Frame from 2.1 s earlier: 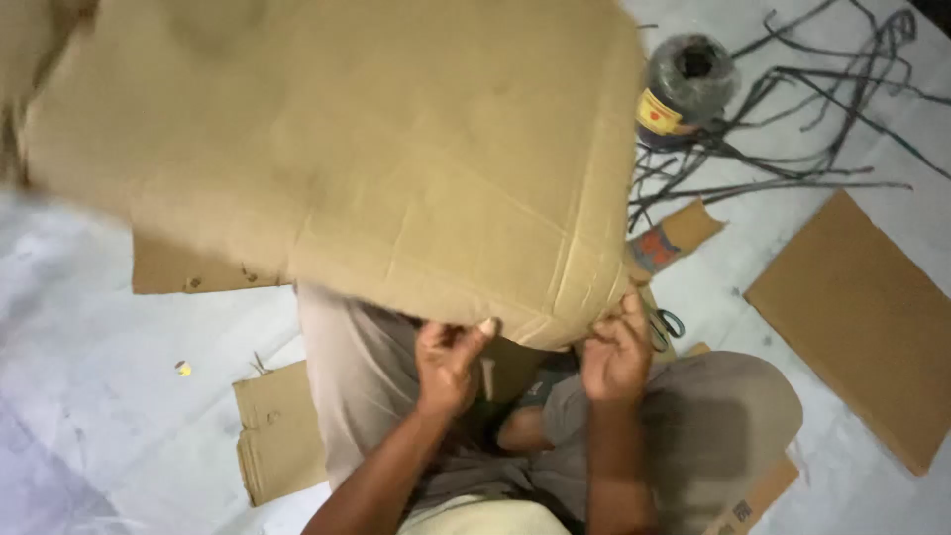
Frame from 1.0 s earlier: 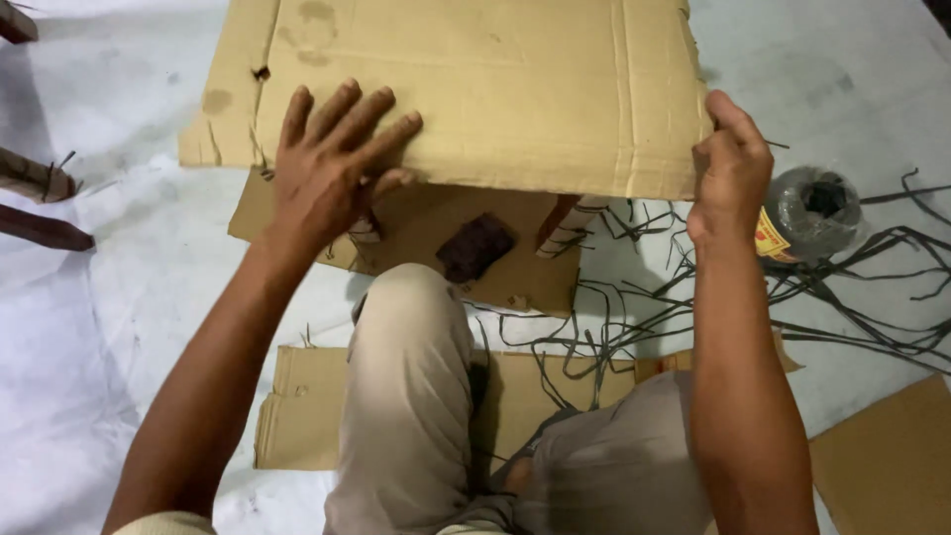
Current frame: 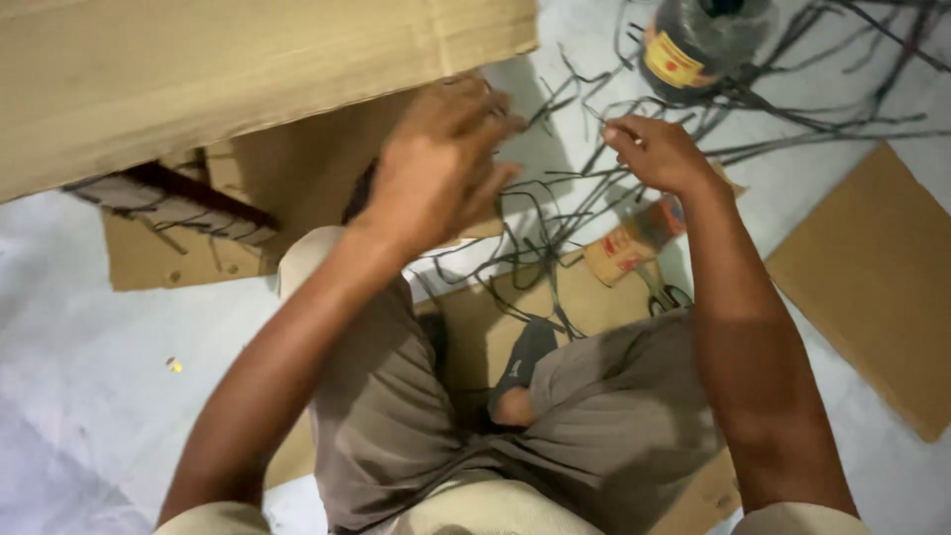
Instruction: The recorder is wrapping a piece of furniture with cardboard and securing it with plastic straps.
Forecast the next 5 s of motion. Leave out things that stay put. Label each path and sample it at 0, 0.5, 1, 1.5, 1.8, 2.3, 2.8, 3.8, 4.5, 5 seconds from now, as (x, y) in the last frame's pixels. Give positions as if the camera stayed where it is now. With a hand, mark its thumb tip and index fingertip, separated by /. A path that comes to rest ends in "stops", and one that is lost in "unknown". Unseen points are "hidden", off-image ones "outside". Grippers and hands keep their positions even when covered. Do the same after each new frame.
black plastic strap: hidden (592, 210) (567, 232) (603, 182) (616, 173) (634, 147) (605, 176) (187, 234) (179, 152) (281, 160)
left hand: (510, 168)/(514, 121) (562, 222)/(561, 214) (559, 222)/(560, 212) (586, 201)/(603, 171) (594, 173)/(588, 176) (566, 154)/(551, 167) (580, 183)/(578, 176) (197, 221)/(192, 217) (105, 179)/(109, 178) (178, 165)/(178, 143)
right hand: (607, 134)/(610, 137) (603, 221)/(603, 222) (543, 268)/(537, 259) (595, 186)/(588, 171) (626, 172)/(620, 163) (707, 125)/(707, 123) (598, 161)/(576, 144) (254, 204)/(262, 197) (257, 145)/(270, 146) (244, 124)/(249, 126)

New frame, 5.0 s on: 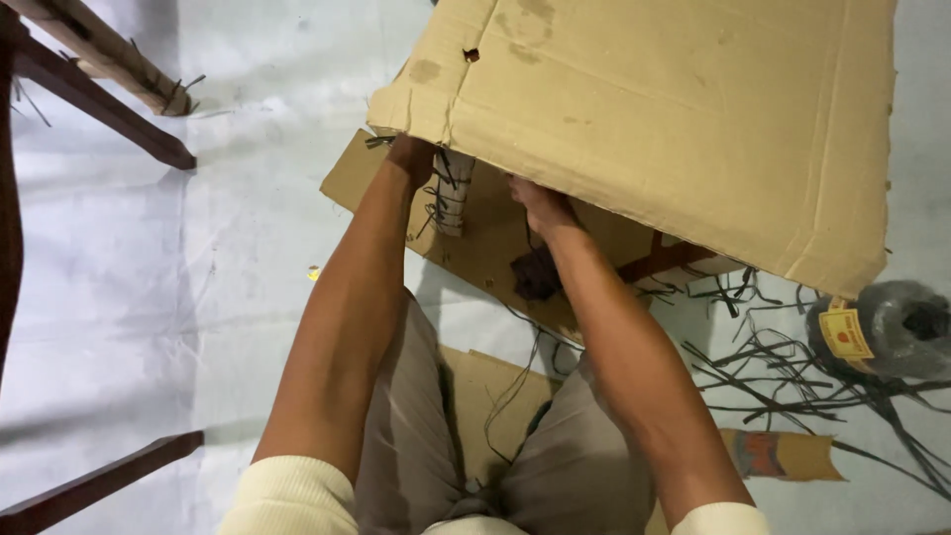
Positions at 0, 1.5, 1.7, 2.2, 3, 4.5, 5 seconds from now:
black plastic strap: (523, 208) (417, 186) (422, 194) (477, 230) (666, 279) (484, 255) (489, 239)
left hand: (431, 146)/(444, 131) (368, 108)/(381, 104) (387, 142)/(391, 133) (544, 233)/(541, 232) (573, 209)/(571, 201) (584, 233)/(582, 224) (592, 215)/(617, 208)
right hand: (513, 160)/(513, 163) (534, 203)/(542, 220) (554, 226)/(558, 222) (604, 246)/(610, 220) (697, 292)/(688, 281) (721, 291)/(722, 279) (735, 257)/(731, 244)

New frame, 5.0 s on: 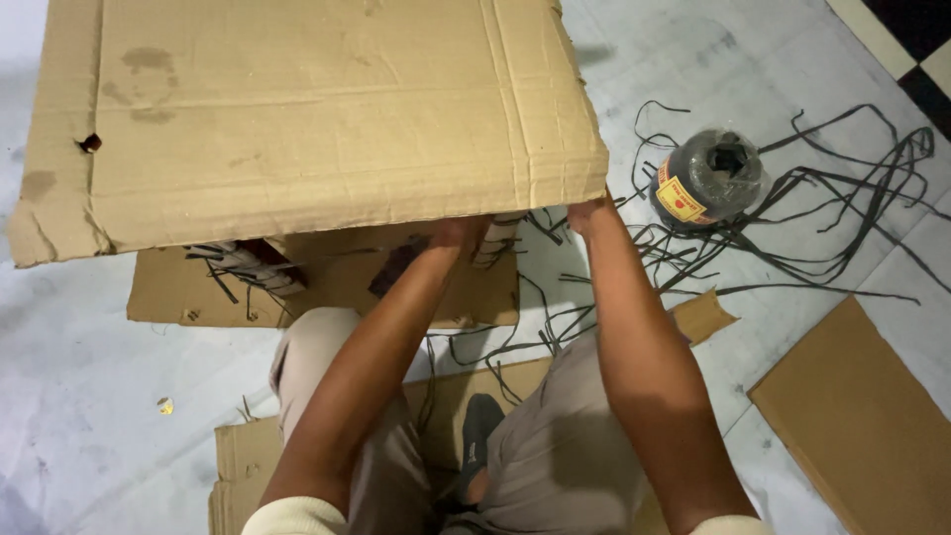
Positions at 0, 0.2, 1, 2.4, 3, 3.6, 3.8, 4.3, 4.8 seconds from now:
black plastic strap: (349, 253) (357, 252) (358, 265) (577, 67) (308, 107) (314, 98) (316, 95) (318, 93) (328, 90)
left hand: (429, 184)/(448, 168) (447, 181)/(465, 167) (453, 215)/(455, 197) unknown
right hand: (567, 161)/(562, 152) (566, 145)/(552, 132) (584, 134)/(560, 121) (575, 86)/(583, 94) (575, 82)/(579, 86) (611, 79)/(604, 88) (601, 87)/(603, 82) (623, 83)/(624, 79) (607, 101)/(611, 88)

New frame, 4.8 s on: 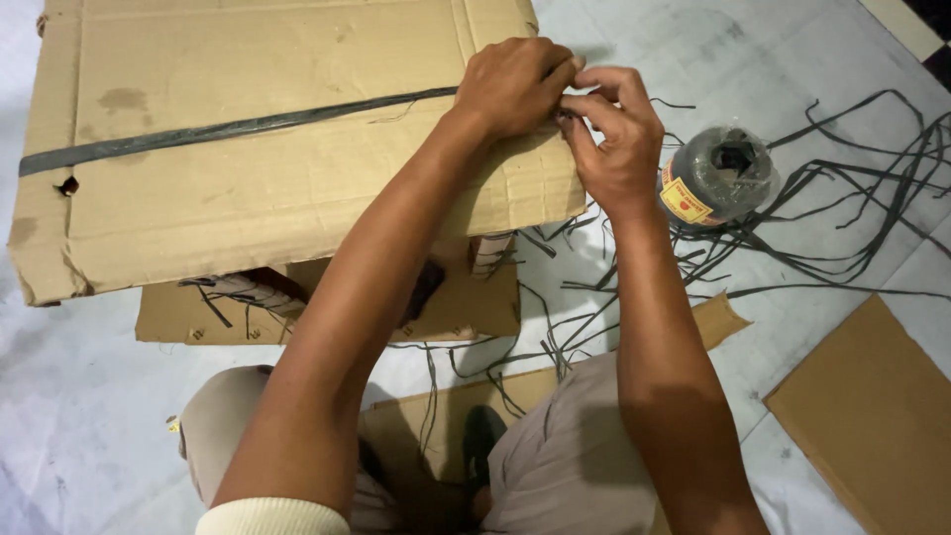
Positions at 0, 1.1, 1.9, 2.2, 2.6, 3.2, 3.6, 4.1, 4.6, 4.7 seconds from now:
left hand: (579, 60)/(568, 71) (565, 66)/(572, 4) (541, 85)/(534, 87) (545, 85)/(536, 90) (545, 98)/(535, 98) (549, 94)/(541, 91) (552, 91)/(544, 87) (548, 100)/(555, 90) (567, 110)/(568, 102) (565, 107)/(563, 101)

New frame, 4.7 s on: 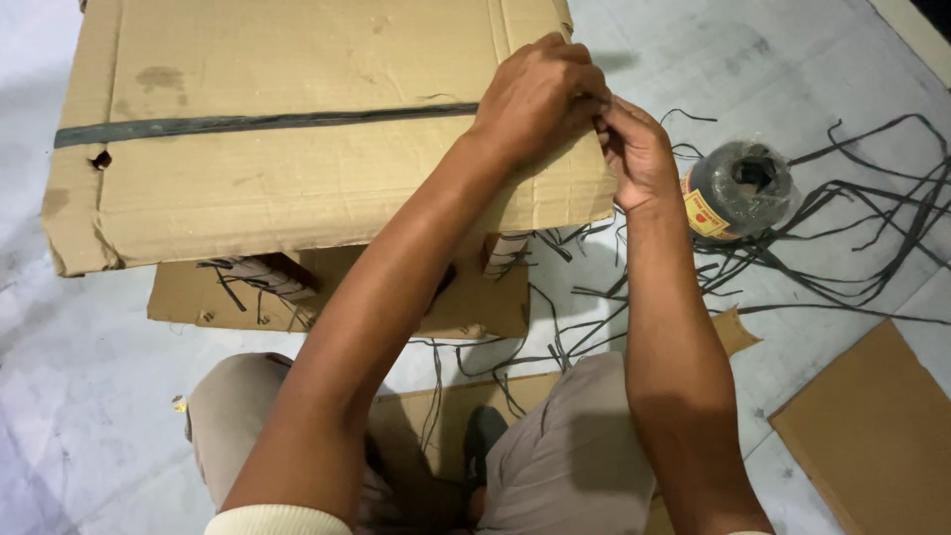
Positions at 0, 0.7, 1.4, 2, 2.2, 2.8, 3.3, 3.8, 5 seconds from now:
black plastic strap: (305, 119) (306, 119) (305, 120) (307, 120) (303, 120) (307, 117) (312, 122) (311, 122) (358, 73)
left hand: (600, 107)/(598, 101) (598, 70)/(585, 81) (579, 98)/(585, 54) (588, 86)/(586, 67) (585, 99)/(593, 85) (598, 100)/(591, 96) (599, 108)/(589, 105) (604, 94)/(593, 93) (629, 104)/(635, 76)
right hand: (607, 103)/(598, 100) (593, 103)/(590, 109) (594, 97)/(594, 96) (603, 95)/(588, 106) (607, 95)/(589, 90) (608, 109)/(603, 118) (605, 113)/(588, 116) (594, 129)/(574, 117) (690, 180)/(682, 191)

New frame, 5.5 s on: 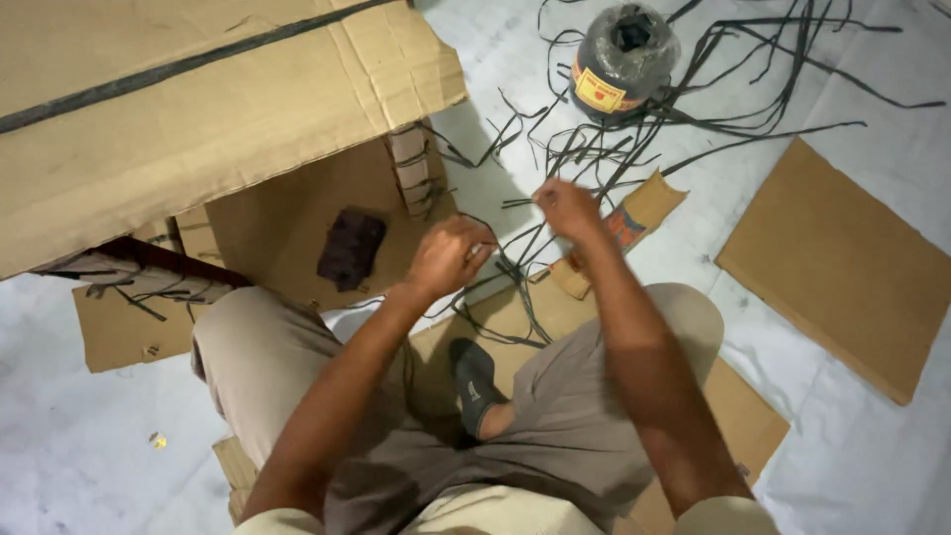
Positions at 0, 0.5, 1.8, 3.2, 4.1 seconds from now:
black plastic strap: hidden (504, 264) (494, 274) (514, 255) (408, 237)
left hand: (490, 249)/(489, 244) (480, 310)/(484, 296) (475, 310)/(477, 298) (481, 289)/(481, 280) (367, 224)/(383, 226)
right hand: (535, 197)/(538, 198) (514, 247)/(526, 231) (506, 245)/(502, 237) (538, 221)/(541, 212) (439, 257)/(438, 240)

